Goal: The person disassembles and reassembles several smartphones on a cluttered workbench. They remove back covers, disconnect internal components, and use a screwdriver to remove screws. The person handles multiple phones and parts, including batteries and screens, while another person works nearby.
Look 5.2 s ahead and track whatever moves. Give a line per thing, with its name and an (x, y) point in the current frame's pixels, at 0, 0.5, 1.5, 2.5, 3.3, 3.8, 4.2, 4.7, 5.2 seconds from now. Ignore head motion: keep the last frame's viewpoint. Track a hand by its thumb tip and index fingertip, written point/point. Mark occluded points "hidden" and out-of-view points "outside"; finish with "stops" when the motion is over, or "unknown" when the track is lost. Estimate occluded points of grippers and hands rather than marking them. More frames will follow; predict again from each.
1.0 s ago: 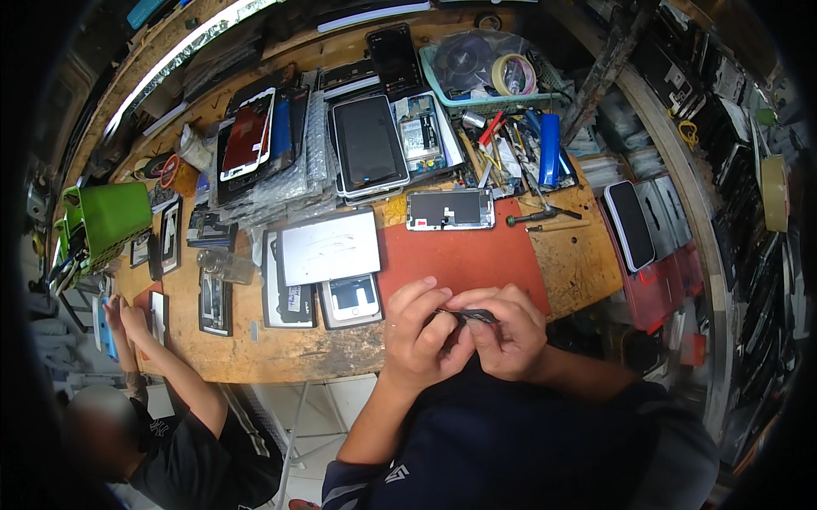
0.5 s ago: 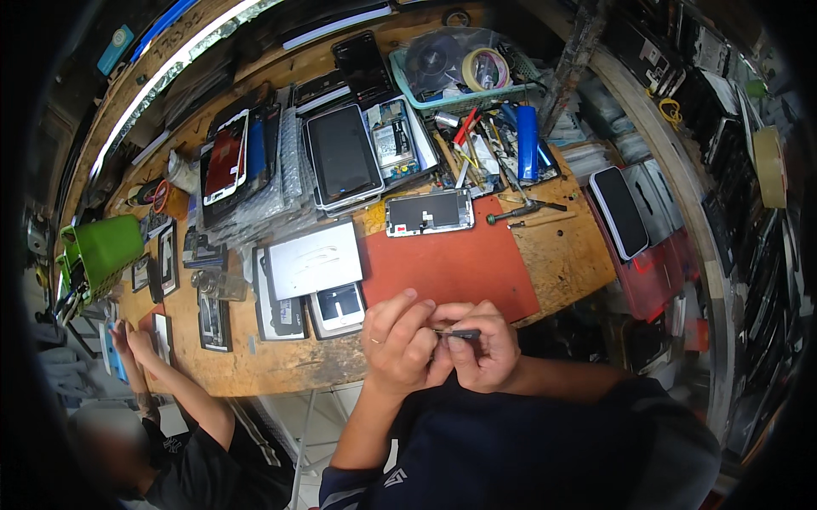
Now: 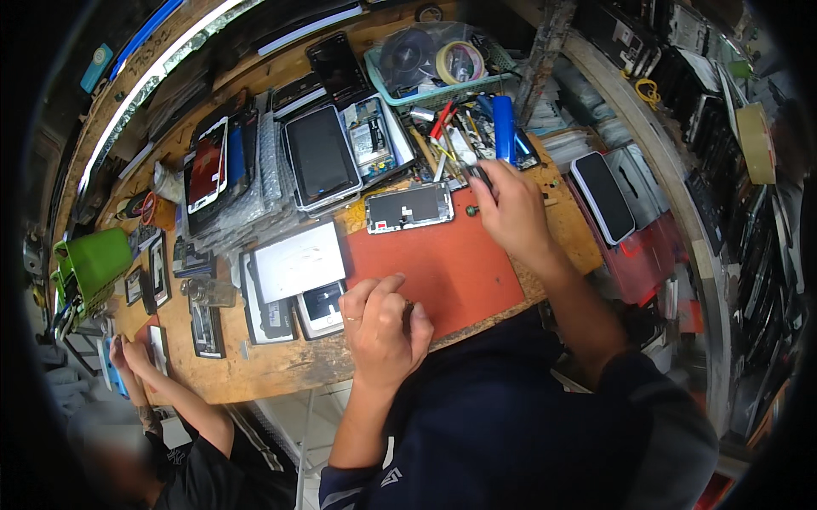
rose-gold smartphone: (408, 314) (414, 312) (394, 331) (395, 335) (388, 326) (383, 329) (381, 331) (382, 337) (383, 327)
small black pry tool with white label: (481, 176) (471, 158) stops
left hand: (412, 305)/(401, 293) (415, 318)/(407, 300) (398, 342)/(381, 343) (390, 336)/(371, 345) (379, 337)/(371, 324) (360, 332)/(358, 335) stops
right hand: (477, 186)/(479, 171) (434, 319)/(418, 303) (413, 354)/(407, 343) (424, 348)/(418, 342) (399, 321)/(397, 324) (401, 323)/(399, 326) (400, 325)/(397, 328) (403, 337)/(398, 334) (406, 322)/(399, 322)

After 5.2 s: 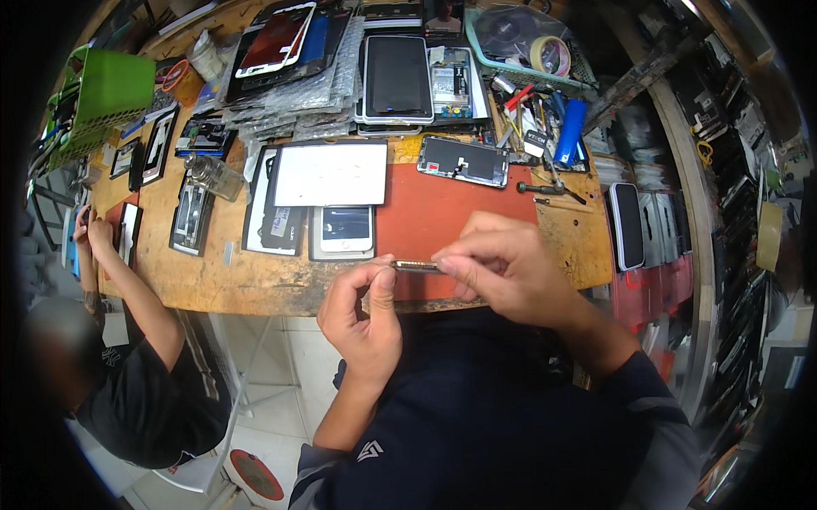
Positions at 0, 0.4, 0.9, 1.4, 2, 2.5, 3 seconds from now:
rose-gold smartphone: (416, 266) (431, 269) (438, 283) (431, 276) (465, 272) (483, 296) (488, 299)
left hand: (385, 271)/(381, 273) (399, 286)/(391, 286) (435, 326)/(426, 323) (442, 322)/(442, 235) (480, 296)/(462, 229) (488, 318)/(492, 266) (496, 323)/(497, 276)
right hand: (447, 268)/(437, 266) (443, 272)/(441, 255) (452, 269)/(455, 250) (441, 248)/(442, 211) (480, 257)/(439, 204) (506, 309)/(479, 257) (515, 328)/(499, 270)

